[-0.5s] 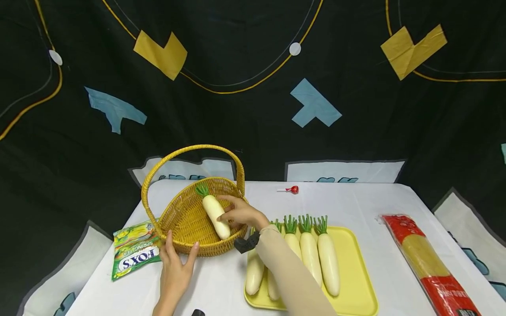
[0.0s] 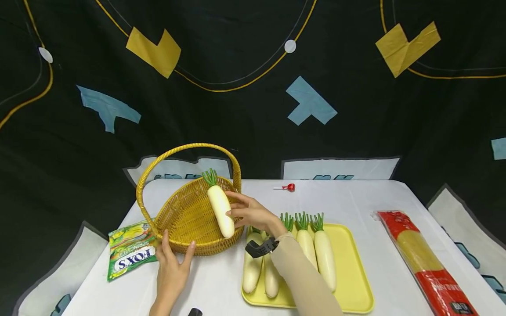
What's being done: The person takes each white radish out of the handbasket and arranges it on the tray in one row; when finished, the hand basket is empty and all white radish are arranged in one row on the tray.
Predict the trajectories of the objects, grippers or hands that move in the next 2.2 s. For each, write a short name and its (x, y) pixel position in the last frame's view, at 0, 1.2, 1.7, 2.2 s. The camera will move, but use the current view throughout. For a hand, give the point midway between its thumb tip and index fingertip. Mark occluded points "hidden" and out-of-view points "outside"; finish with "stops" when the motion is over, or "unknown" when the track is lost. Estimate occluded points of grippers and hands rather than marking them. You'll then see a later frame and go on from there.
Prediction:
white radish with green top: (220, 208) (338, 243) (340, 254) (340, 255)
right hand: (221, 203) (335, 234) (336, 246) (335, 246)

